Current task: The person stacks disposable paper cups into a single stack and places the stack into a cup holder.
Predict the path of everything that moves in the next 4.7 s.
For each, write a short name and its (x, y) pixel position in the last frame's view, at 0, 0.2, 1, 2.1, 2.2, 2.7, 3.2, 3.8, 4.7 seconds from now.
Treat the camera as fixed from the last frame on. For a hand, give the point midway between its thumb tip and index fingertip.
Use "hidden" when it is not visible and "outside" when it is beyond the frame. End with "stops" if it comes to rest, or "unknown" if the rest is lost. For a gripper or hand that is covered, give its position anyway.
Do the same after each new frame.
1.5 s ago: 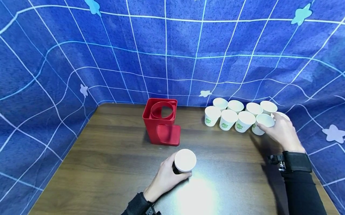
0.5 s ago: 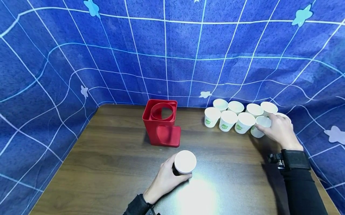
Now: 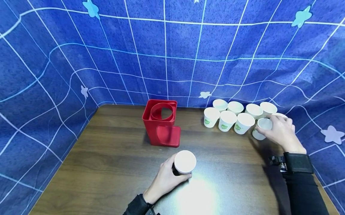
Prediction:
white paper cup with green logo: (262, 128) (261, 129) (263, 138) (233, 139) (229, 139) (211, 144) (197, 149) (189, 156) (185, 162)
right hand: (256, 122) (256, 123) (257, 134) (226, 135) (224, 136) (205, 141) (191, 146) (182, 156) (178, 162)

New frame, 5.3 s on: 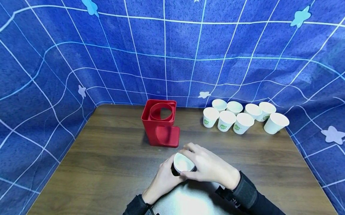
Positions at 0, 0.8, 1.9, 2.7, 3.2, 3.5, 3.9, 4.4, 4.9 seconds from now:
white paper cup with green logo: (276, 123) (276, 123) (276, 123) (276, 123) (277, 123) (277, 122) (278, 123) (284, 126) (292, 125)
right hand: (176, 164) (223, 133) (285, 119) (283, 120) (280, 119) (278, 119) (277, 121) (283, 123) (291, 123)

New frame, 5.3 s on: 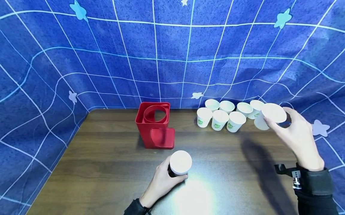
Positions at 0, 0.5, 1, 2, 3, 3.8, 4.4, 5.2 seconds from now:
white paper cup with green logo: (270, 116) (245, 119) (213, 132) (183, 157) (181, 161) stops
right hand: (269, 115) (244, 118) (211, 130) (179, 154) (177, 163) (188, 154) (225, 118) (236, 117)

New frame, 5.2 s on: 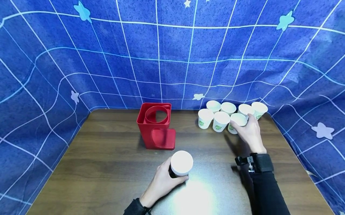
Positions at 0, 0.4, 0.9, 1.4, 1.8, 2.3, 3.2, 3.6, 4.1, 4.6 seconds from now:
white paper cup with green logo: (237, 123) (237, 123) (237, 123) (240, 122) (243, 120) (232, 122) (190, 147) (183, 157) (183, 160) (182, 162)
right hand: (237, 118) (236, 118) (235, 119) (238, 119) (242, 116) (229, 118) (188, 143) (179, 155) (178, 159) (177, 161)

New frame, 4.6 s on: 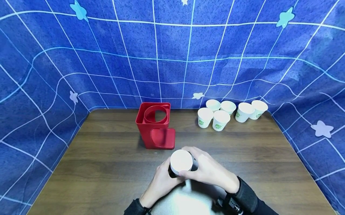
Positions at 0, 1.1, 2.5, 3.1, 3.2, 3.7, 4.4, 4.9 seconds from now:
right hand: (177, 161) (193, 141) (223, 118) (220, 117) (219, 117) (220, 117) (220, 117) (220, 120)

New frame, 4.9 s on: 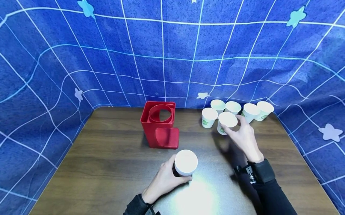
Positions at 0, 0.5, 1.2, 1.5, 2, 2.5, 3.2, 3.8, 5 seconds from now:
white paper cup with green logo: (226, 122) (219, 126) (207, 136) (199, 143) (188, 156) (187, 158) (186, 161) stops
right hand: (225, 121) (219, 124) (207, 135) (199, 142) (188, 153) (185, 157) (184, 161) (192, 156) (212, 115)

